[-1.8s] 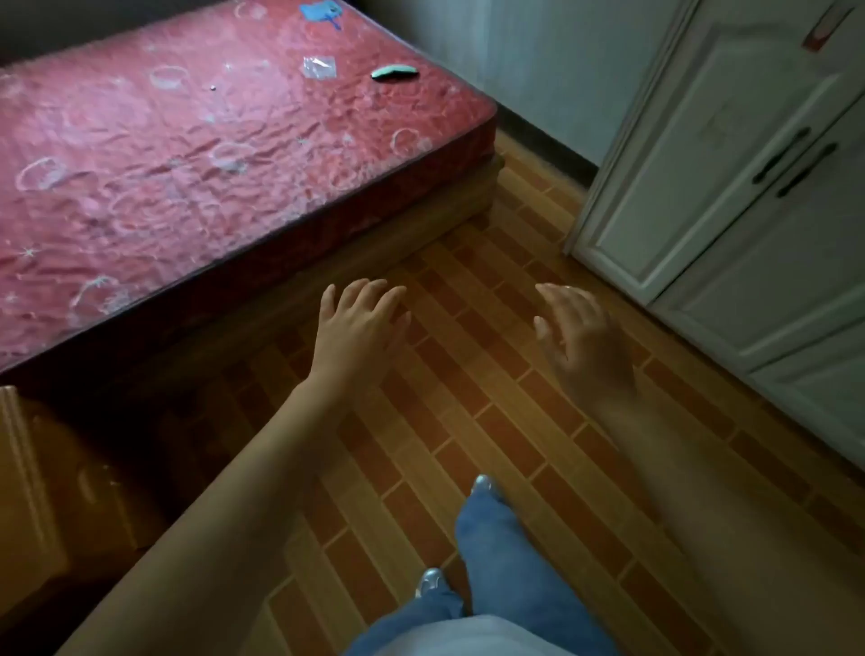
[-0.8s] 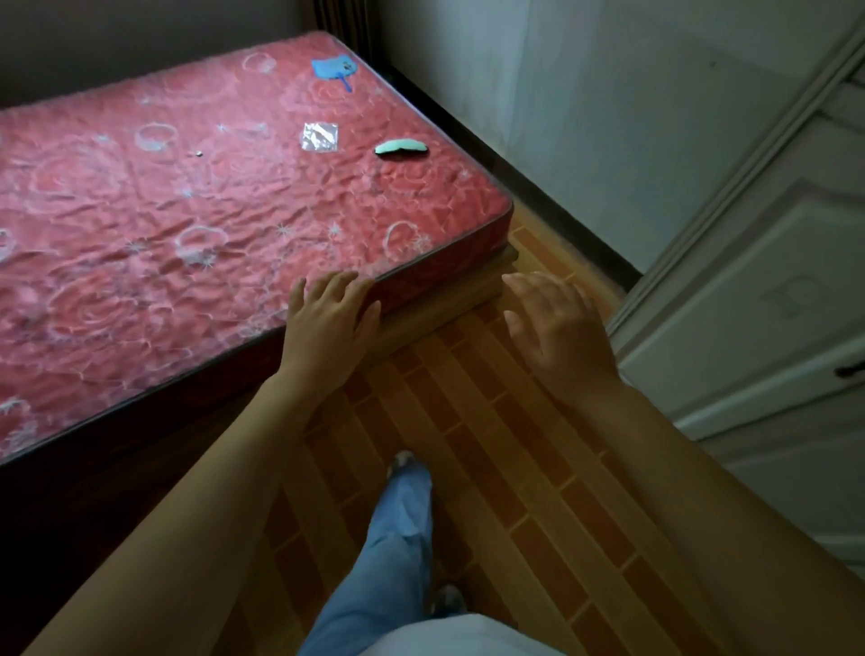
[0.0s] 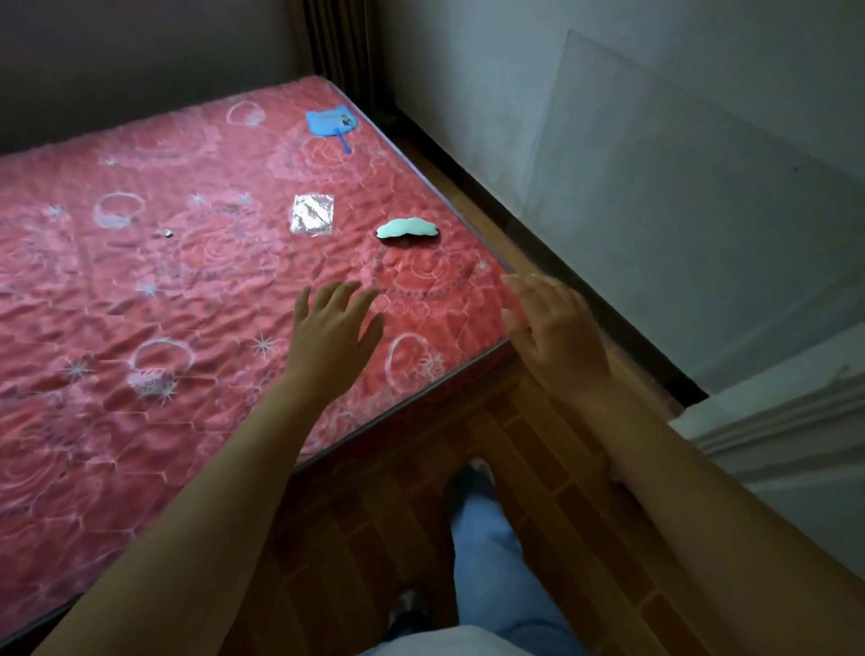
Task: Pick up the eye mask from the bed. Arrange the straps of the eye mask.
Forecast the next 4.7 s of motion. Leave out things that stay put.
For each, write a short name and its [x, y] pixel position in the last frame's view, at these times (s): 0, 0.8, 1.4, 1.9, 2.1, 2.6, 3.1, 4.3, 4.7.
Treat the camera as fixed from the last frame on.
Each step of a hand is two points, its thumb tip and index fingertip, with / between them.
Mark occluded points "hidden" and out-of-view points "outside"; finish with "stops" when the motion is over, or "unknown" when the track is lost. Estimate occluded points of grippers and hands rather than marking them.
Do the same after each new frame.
mint green eye mask with black strap: [407, 230] [407, 230] [407, 230] [407, 230] [407, 230] [407, 230] [404, 229] [433, 167] [435, 94]
left hand: [379, 318]/[374, 291] [444, 173]/[431, 156] [432, 158]/[423, 136] [405, 202]/[395, 189] [400, 229]/[391, 218] [398, 257]/[378, 245] [401, 268]/[378, 256] [377, 204]/[368, 207] [384, 106]/[387, 113]
right hand: [503, 309]/[504, 280] [537, 151]/[531, 135] [509, 142]/[502, 123] [458, 190]/[457, 178] [450, 210]/[451, 200] [434, 220]/[440, 214] [422, 232]/[434, 228] [449, 170]/[446, 167] [465, 95]/[455, 92]

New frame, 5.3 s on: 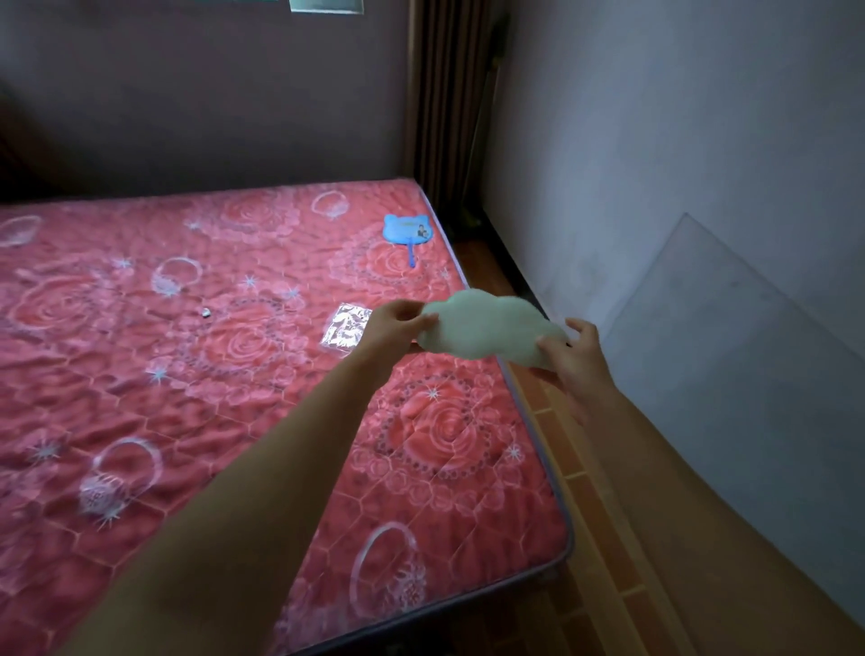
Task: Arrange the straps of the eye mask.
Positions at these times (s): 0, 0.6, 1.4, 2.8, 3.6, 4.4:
mint green eye mask with black strap: [489, 326] [506, 320] [512, 310] [160, 406] [17, 427] outside
left hand: [434, 317]/[431, 309] [478, 310]/[472, 301] [431, 318]/[443, 324] [45, 532]/[68, 504] outside outside
right hand: [537, 337]/[556, 320] [503, 316]/[489, 322] [518, 304]/[507, 300] [157, 401]/[150, 407] [13, 422]/[20, 421] outside

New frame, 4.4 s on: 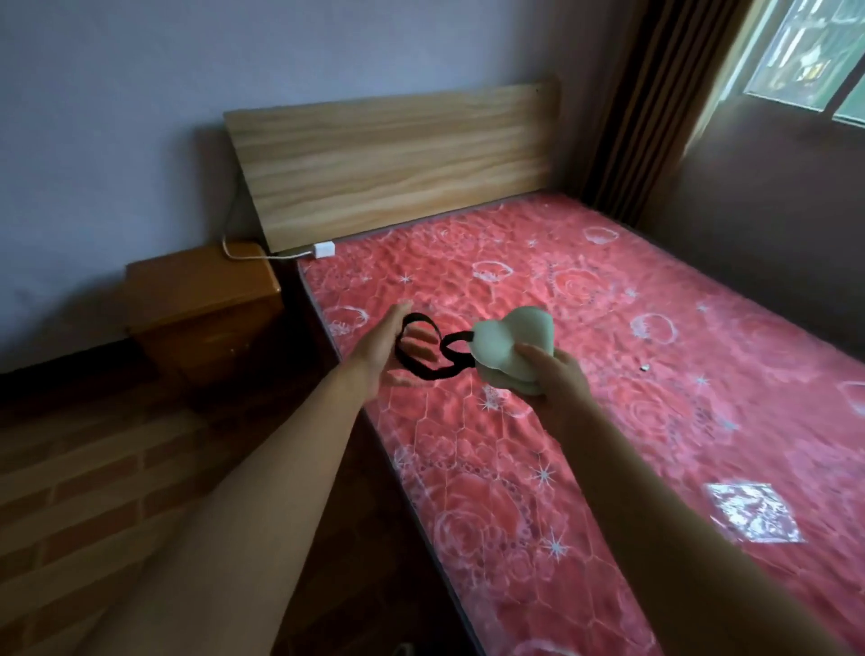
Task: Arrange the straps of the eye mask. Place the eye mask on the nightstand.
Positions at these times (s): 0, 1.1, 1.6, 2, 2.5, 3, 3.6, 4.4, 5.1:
mint green eye mask with black strap: [510, 348] [216, 346] [164, 335] [161, 312] [200, 236] [184, 201] [164, 181] [179, 241] [180, 258]
left hand: [411, 300]/[437, 343] [82, 395]/[119, 391] [107, 381]/[136, 380] [112, 325]/[130, 330] [134, 250]/[143, 246] [110, 219]/[123, 218] [114, 188]/[118, 195] [142, 244]/[144, 247] [152, 259]/[153, 265]
right hand: [517, 349]/[509, 348] [225, 339]/[230, 342] [173, 327]/[174, 330] [170, 304]/[174, 305] [220, 233]/[223, 242] [200, 202]/[209, 213] [182, 187]/[190, 196] [192, 244]/[204, 247] [191, 257]/[204, 259]

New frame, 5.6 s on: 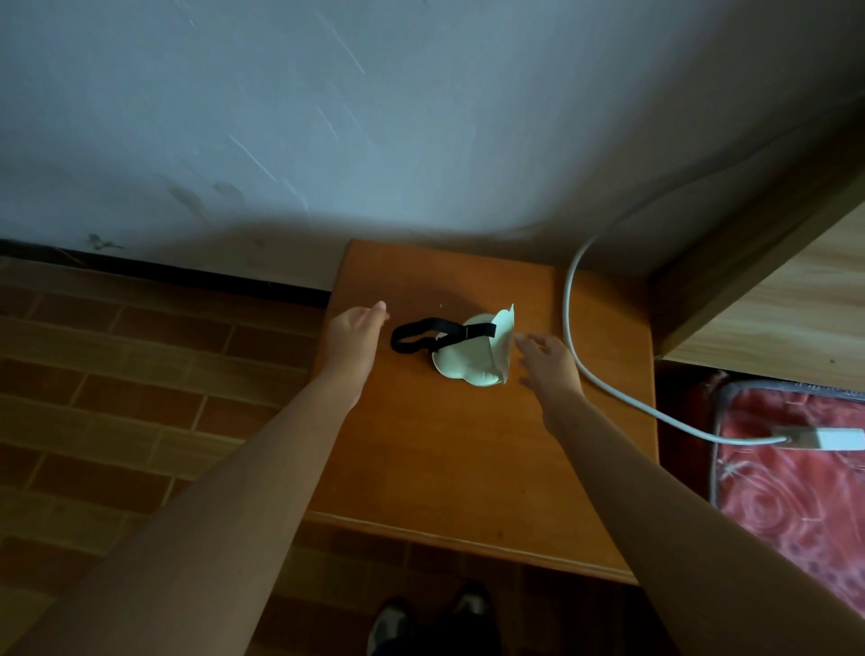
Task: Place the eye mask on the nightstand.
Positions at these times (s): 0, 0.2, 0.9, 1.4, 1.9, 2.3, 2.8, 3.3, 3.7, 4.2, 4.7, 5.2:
mint green eye mask with black strap: [473, 348] [473, 348] [473, 348] [480, 343] [465, 340] [455, 340] [481, 323] [497, 305] [500, 307] [492, 291] [485, 300] [470, 313]
left hand: [380, 303]/[392, 314] [376, 300]/[394, 310] [412, 323]/[415, 302] [467, 316]/[455, 322] [386, 327]/[384, 327] [381, 298]/[395, 330] [393, 303]/[398, 317] [403, 310]/[406, 317] [437, 305]/[453, 292] [434, 284]/[452, 281] [443, 287]/[439, 276] [426, 311]/[425, 295]
right hand: [519, 332]/[524, 333] [535, 335]/[522, 333] [552, 332]/[538, 319] [512, 345]/[535, 282] [472, 309]/[475, 294] [459, 335]/[494, 317] [485, 317]/[500, 308] [500, 298]/[503, 296] [504, 300]/[509, 298] [497, 284]/[498, 288] [490, 296]/[495, 294] [489, 307]/[510, 290]

